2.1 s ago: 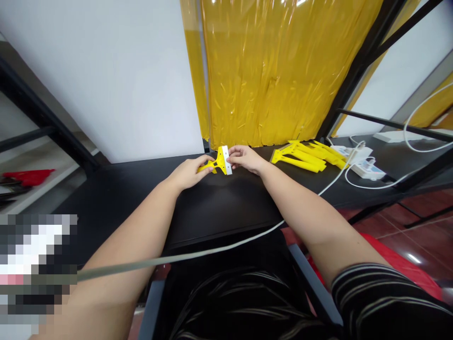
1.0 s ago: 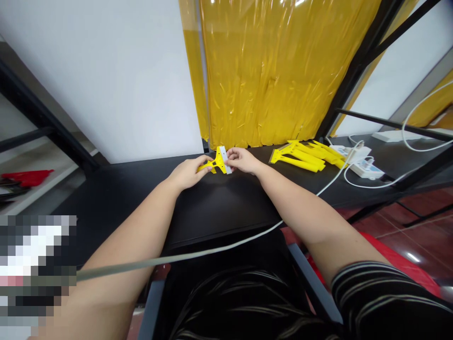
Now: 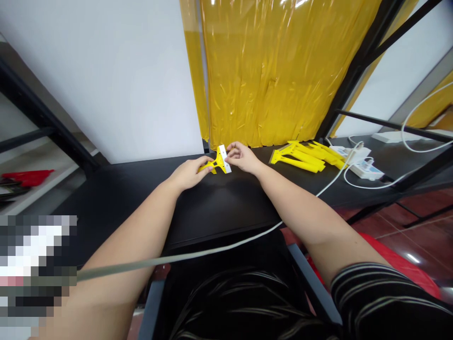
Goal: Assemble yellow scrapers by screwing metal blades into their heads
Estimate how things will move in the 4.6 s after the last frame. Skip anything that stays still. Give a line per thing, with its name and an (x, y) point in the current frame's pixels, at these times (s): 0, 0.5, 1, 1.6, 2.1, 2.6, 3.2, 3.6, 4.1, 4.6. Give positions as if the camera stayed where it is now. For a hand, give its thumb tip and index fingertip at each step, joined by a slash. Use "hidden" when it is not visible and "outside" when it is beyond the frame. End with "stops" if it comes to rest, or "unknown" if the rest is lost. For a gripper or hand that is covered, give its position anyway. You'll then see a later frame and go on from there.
yellow scraper body: (212, 165) (211, 169) (207, 166) (200, 164) (190, 165) (203, 173) stops
metal scraper blade: (225, 159) (222, 165) (217, 158) (209, 158) (198, 160) (214, 169) (214, 169) (215, 170) stops
yellow blade clamp plate: hidden hidden hidden hidden (215, 164) (231, 167) (232, 167) (232, 169) (235, 178) (230, 169)
left hand: (212, 168)/(213, 163) (215, 173)/(222, 161) (211, 169)/(217, 158) (205, 167)/(207, 159) (194, 169)/(195, 161) (208, 177)/(212, 170) (208, 177)/(212, 170) (209, 178)/(214, 172) stops
right hand: (224, 161)/(228, 151) (218, 167)/(220, 164) (216, 164)/(219, 162) (221, 167)/(215, 165) (219, 175)/(211, 171) (236, 172)/(229, 166) (241, 172)/(236, 168) (235, 174)/(236, 171) (231, 176)/(234, 175) (233, 168)/(230, 167)

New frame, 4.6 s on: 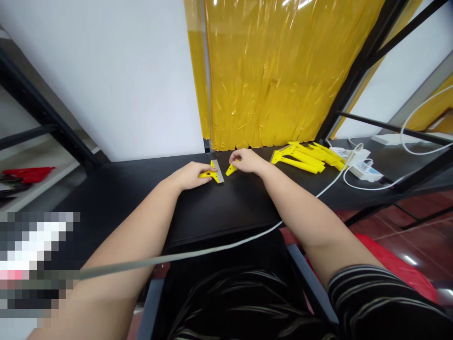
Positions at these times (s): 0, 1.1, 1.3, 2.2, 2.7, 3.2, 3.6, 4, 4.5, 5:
yellow scraper body: (207, 175) (210, 175) (210, 175) (213, 172) (215, 172) (222, 167) stops
metal scraper blade: (219, 171) (223, 173) (224, 175) (231, 169) (230, 167) (232, 164) (234, 165) (236, 167) stops
yellow blade clamp plate: (231, 169) (223, 171) (222, 171) (226, 167) (225, 167) (228, 165) stops
left hand: (212, 180)/(218, 172) (216, 179)/(219, 169) (216, 180)/(219, 169) (220, 175)/(224, 170) (219, 175)/(223, 172) (222, 173)/(227, 173) stops
right hand: (234, 168)/(232, 168) (220, 172)/(217, 161) (220, 172)/(220, 161) (221, 160)/(229, 163) (225, 165)/(229, 164) (244, 151)/(242, 153) (244, 165)/(240, 165) (242, 168)/(243, 169) (228, 159)/(231, 158) (223, 157)/(232, 154)

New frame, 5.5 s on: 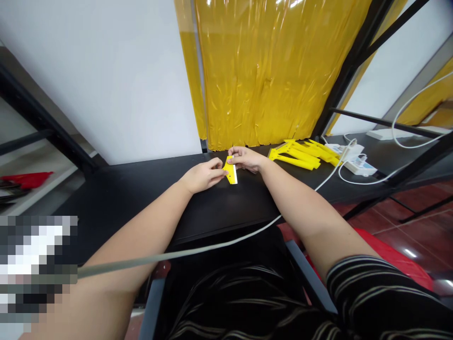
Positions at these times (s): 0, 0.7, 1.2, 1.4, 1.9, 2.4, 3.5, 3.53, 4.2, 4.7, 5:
yellow scraper body: (226, 170) (225, 171) (226, 170) (221, 167) (220, 166) (221, 168) (200, 164) (198, 165) (198, 175) (203, 177) (205, 177)
metal scraper blade: (235, 172) (234, 174) (234, 173) (230, 166) (228, 164) (230, 170) (216, 147) (213, 145) hidden hidden hidden
yellow blade clamp plate: (231, 170) (230, 172) (229, 170) (226, 166) (224, 165) (226, 167) (213, 151) (210, 149) hidden hidden hidden
left hand: (224, 177)/(227, 175) (224, 177)/(226, 177) (224, 177)/(226, 176) (220, 174)/(223, 173) (218, 173)/(222, 171) (219, 174)/(222, 173) (210, 160)/(208, 159) (208, 158)/(205, 156) (209, 158)/(204, 157) (216, 160)/(209, 158) (215, 160)/(210, 159)
right hand: (226, 163)/(230, 156) (227, 165)/(226, 164) (226, 163)/(228, 153) (233, 156)/(233, 154) (235, 159)/(233, 159) (224, 160)/(223, 160) (247, 171)/(243, 170) (246, 171)/(243, 170) (220, 160)/(221, 160) (220, 161)/(224, 160) (220, 162)/(226, 159)

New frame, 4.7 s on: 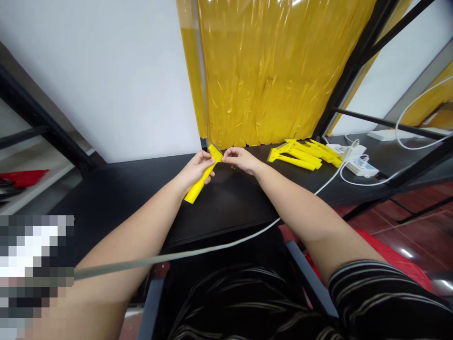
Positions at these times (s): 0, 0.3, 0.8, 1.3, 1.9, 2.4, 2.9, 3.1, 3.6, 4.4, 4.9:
yellow scraper body: (203, 177) (205, 176) (199, 174) (191, 171) stops
small screwdriver: (247, 167) (247, 167) (247, 167) (247, 166) (236, 158) (233, 151) (248, 138) (234, 144) (228, 147) stops
left hand: (217, 160)/(209, 157) (216, 159)/(210, 158) (210, 159)/(203, 157) (200, 158)/(195, 155) (203, 160)/(196, 156) (203, 161)/(196, 156) (205, 162)/(198, 158) (204, 161)/(198, 158) (204, 162)/(199, 158) (204, 161)/(198, 157) (204, 161)/(202, 156)
right hand: (221, 160)/(225, 159) (221, 161)/(227, 159) (240, 156)/(241, 156) (246, 173)/(252, 169) (238, 163)/(238, 161) (235, 153)/(236, 151) (247, 132)/(249, 121) (235, 140)/(237, 131) (228, 148)/(232, 143) stops

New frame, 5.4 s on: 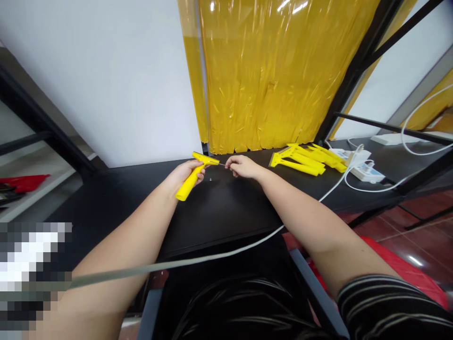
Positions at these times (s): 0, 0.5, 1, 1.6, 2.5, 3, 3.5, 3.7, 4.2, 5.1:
small screwdriver: (229, 165) (212, 184) (234, 161) (232, 162) (231, 164) (230, 168) stops
left hand: (204, 164)/(206, 160) (199, 162)/(198, 159) (208, 167)/(201, 161) (214, 170)/(207, 164) (206, 164)/(198, 159) (209, 166)/(200, 161) stops
right hand: (232, 168)/(228, 168) (213, 184)/(209, 186) (224, 170)/(225, 168) (220, 169)/(222, 167) (235, 172)/(231, 169) (232, 174)/(231, 171) (232, 174)/(231, 171) (231, 172)/(231, 170) stops

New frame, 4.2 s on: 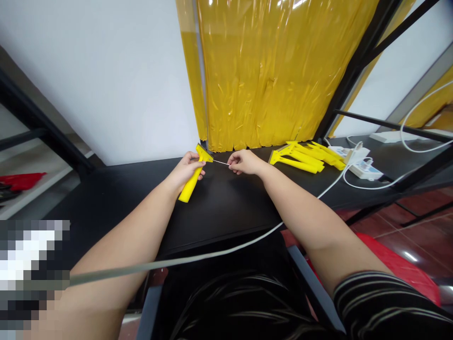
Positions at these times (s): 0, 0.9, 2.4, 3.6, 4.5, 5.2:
small screwdriver: (229, 164) (228, 164) (231, 158) (229, 162) (230, 156) (242, 161)
right hand: (229, 169)/(229, 167) (229, 167)/(228, 168) (230, 154)/(234, 162) (227, 161)/(230, 165) (228, 154)/(235, 161) (243, 166)/(240, 164)

